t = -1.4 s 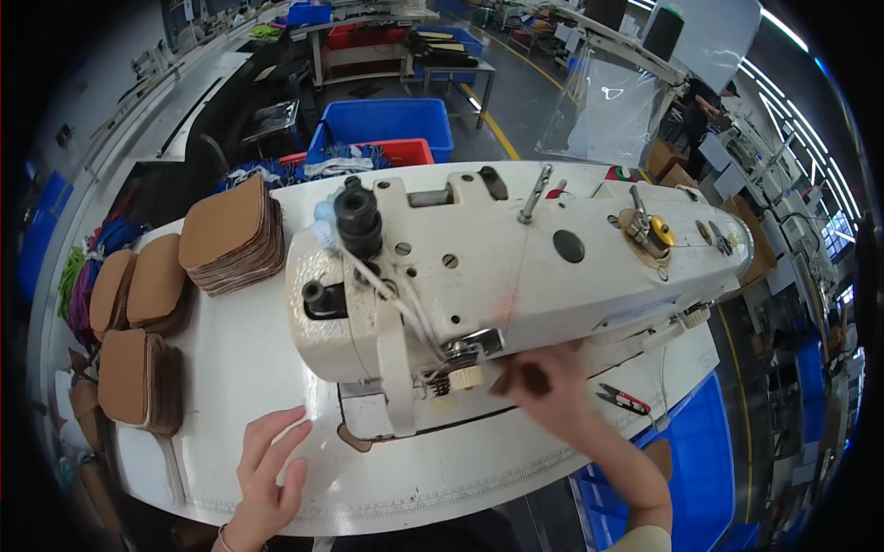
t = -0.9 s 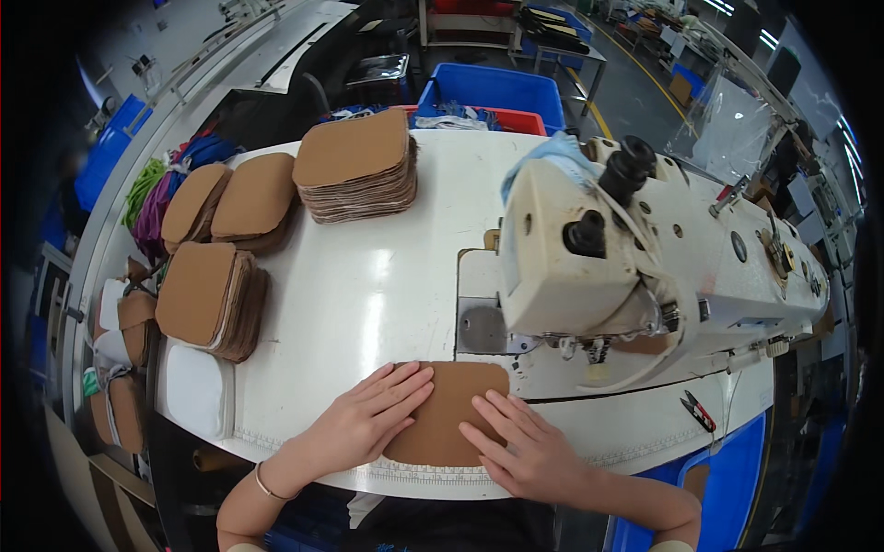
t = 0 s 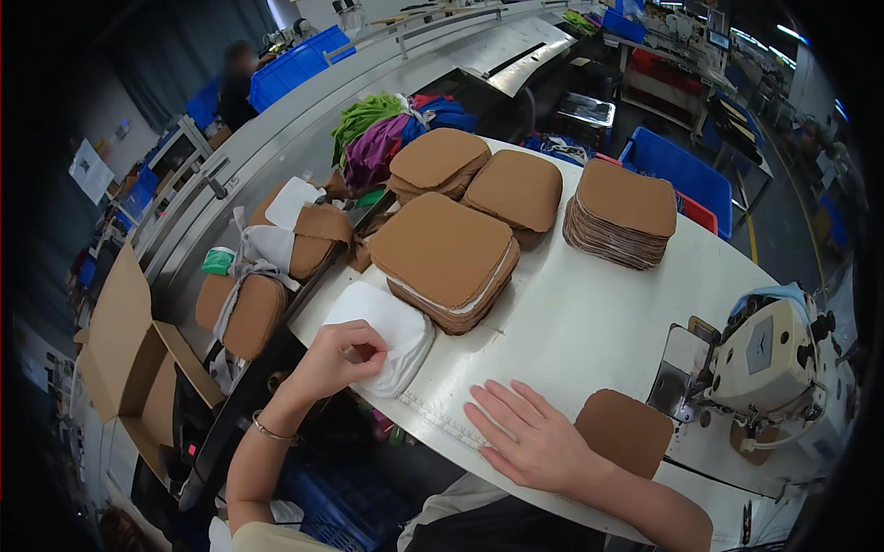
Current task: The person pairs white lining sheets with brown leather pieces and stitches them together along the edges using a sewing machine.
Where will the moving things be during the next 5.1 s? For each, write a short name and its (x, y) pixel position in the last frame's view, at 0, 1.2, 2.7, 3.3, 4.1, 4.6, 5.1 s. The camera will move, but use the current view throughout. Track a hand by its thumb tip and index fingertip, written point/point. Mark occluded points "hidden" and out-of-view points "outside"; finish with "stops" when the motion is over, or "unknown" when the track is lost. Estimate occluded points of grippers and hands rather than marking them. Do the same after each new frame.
white lining sheet: (378, 331) (609, 504) (613, 446) (609, 447) (611, 450) (625, 447) (614, 434)
left hand: (377, 361)/(379, 355) (566, 476)/(578, 471) (560, 424)/(577, 414) (555, 424)/(571, 415) (563, 430)/(577, 415) (588, 438)/(606, 411) (490, 366)/(505, 352)
right hand: (486, 450)/(475, 409) (624, 511)/(609, 488) (620, 518)/(630, 490) (614, 521)/(624, 493) (622, 511)/(625, 499) (619, 505)/(653, 456) (591, 483)/(627, 422)

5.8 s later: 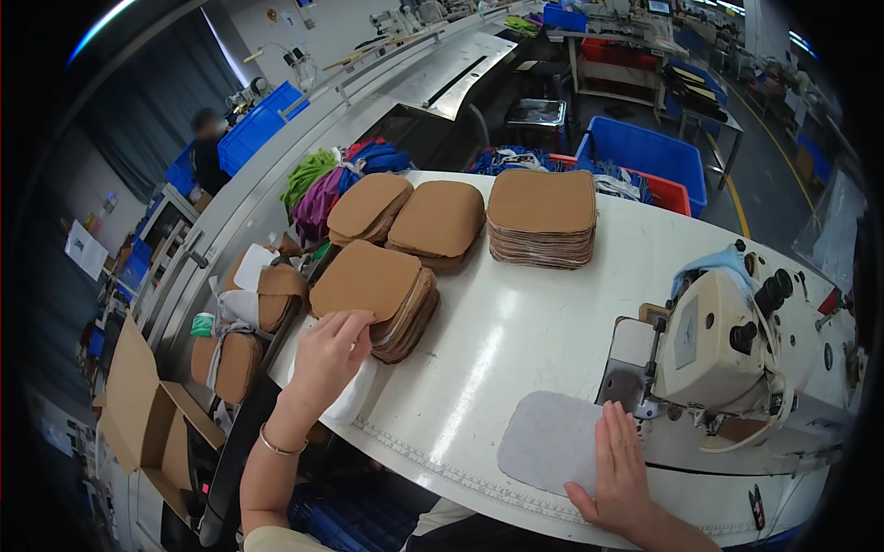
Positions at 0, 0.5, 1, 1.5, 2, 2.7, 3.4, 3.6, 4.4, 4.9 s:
brown leather piece: (365, 282) (504, 430) (530, 489) outside outside (493, 547) (544, 486) (572, 458) (572, 462) (576, 475)
small white fabric scrap: hidden hidden hidden outside (649, 547) hidden hidden hidden hidden hidden
left hand: (363, 334)/(367, 322) (491, 497)/(515, 488) (532, 465)/(532, 452) (516, 522)/(518, 523) (487, 485)/(504, 471) (479, 504)/(483, 502) (572, 445)/(572, 438) (591, 426)/(598, 415) (584, 418)/(605, 404) (564, 461)/(589, 450)
right hand: (567, 487)/(601, 425) (533, 469)/(506, 455) (536, 508)/(527, 488) outside/(537, 541) outside/(664, 550) (670, 529)/(674, 518) (582, 518)/(567, 492) (607, 489)/(599, 468) (566, 514)/(570, 472) (582, 503)/(575, 473)

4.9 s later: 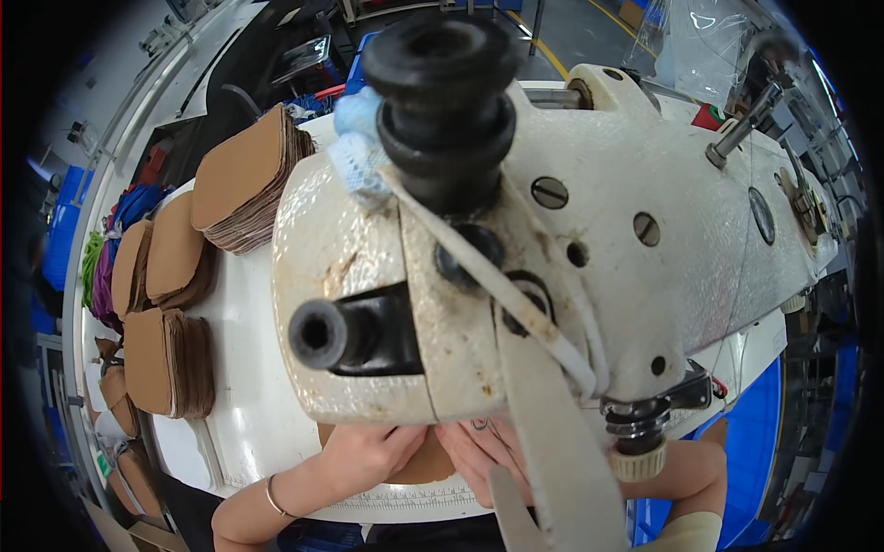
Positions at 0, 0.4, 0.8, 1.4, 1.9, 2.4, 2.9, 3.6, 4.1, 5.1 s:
brown leather piece: (418, 461) hidden hidden hidden hidden hidden hidden hidden hidden (434, 435)
left hand: (414, 434)/(434, 414) (425, 382)/(441, 357) (425, 387)/(442, 358) (424, 382)/(436, 349) (407, 438)/(420, 401) (417, 441)/(435, 407) (417, 439)/(437, 405) (411, 419)/(434, 382) (417, 372)/(445, 342) (428, 454)/(436, 414)
right hand: (459, 473)/(424, 453) (470, 422)/(445, 393) (459, 433)/(439, 397) (475, 427)/(456, 407) (489, 422)/(485, 411) (493, 450)/(497, 445) (494, 450)/(494, 444) (502, 413)/(489, 401) (482, 406)/(476, 389) (508, 445)/(486, 435)

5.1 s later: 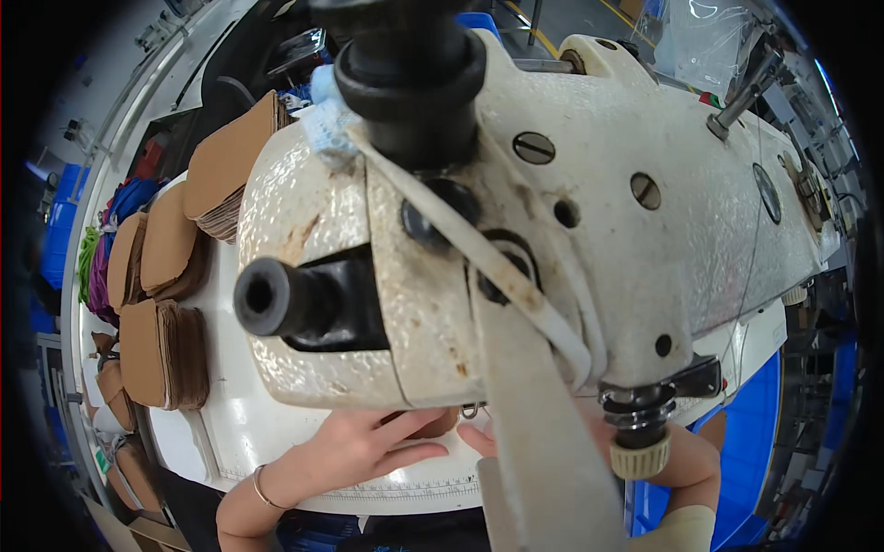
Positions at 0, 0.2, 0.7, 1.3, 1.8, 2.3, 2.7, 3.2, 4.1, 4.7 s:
left hand: (422, 445)/(430, 403) (434, 452)/(442, 409) (395, 441)/(411, 423) (393, 460)/(413, 441) (391, 418)/(414, 390) (395, 370)/(422, 347) (410, 380)/(427, 355) (387, 384)/(412, 362) (397, 405)/(421, 378) (399, 365)/(429, 338)
right hand: (504, 436)/(481, 426) (493, 447)/(468, 427) (489, 449)/(457, 427) (492, 452)/(460, 433) (499, 427)/(483, 418) (487, 386)/(486, 373) (480, 386)/(480, 370) (479, 393)/(478, 376) (482, 389)/(482, 378) (506, 396)/(497, 378)

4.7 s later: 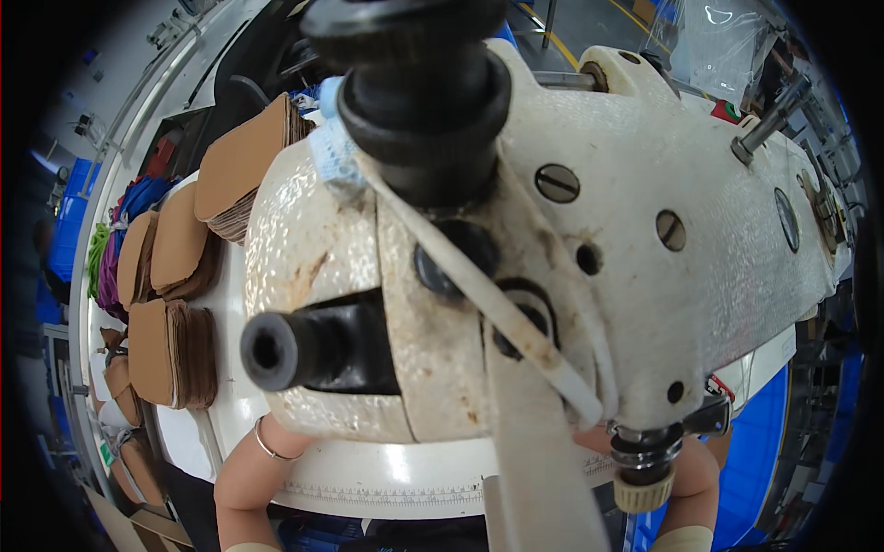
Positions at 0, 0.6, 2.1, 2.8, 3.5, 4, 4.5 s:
brown leather piece: hidden (407, 402) (244, 159) stops
brown leather piece: hidden hidden hidden (606, 335) (401, 429) (387, 415) (387, 415)
white lining sheet: (182, 440) (182, 440) (182, 440) (182, 440) (182, 440) (190, 434) (130, 437)
left hand: (408, 371)/(439, 345) (393, 389)/(399, 354) (258, 248)/(225, 174) (390, 456)/(394, 416) (203, 453)/(194, 443) (208, 451)/(205, 447) (124, 454)/(124, 439)
right hand: (514, 405)/(506, 388) (502, 406)/(487, 387) (611, 339)/(614, 313) (608, 343)/(614, 320) (456, 469)/(419, 451) (267, 480)/(228, 458) (250, 481)/(215, 456)

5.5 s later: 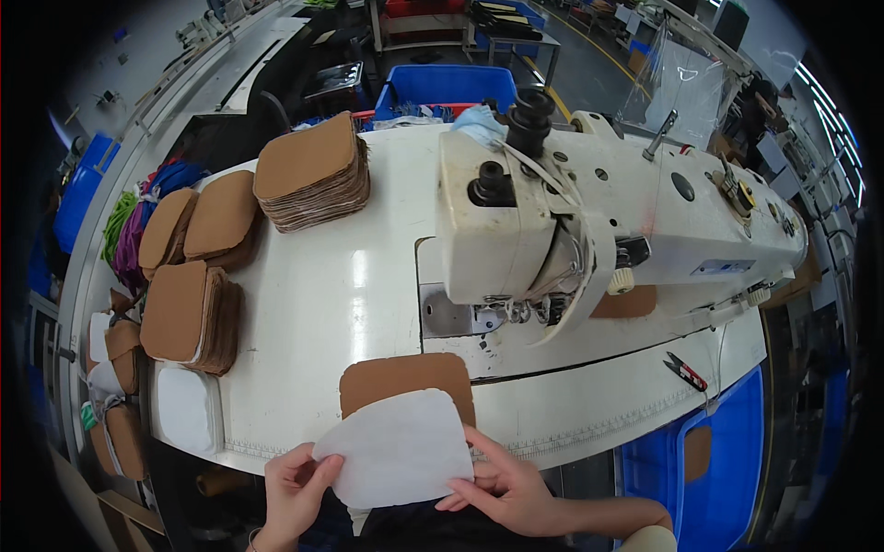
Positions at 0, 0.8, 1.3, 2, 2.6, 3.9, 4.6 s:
white lining sheet: (396, 448) (405, 403) (405, 406) (408, 408) (404, 408) (396, 386) (396, 386)
left hand: (340, 460)/(340, 448) (349, 417)/(352, 399) (350, 421)/(348, 399) (353, 413)/(355, 390) (358, 414)/(361, 390) (180, 355)/(177, 341) (175, 340)/(170, 335)
right hand: (456, 488)/(447, 438) (485, 463)/(471, 440) (482, 468)/(468, 446) (481, 460)/(473, 450) (488, 461)/(473, 442) (428, 432)/(426, 357) (431, 433)/(429, 356)

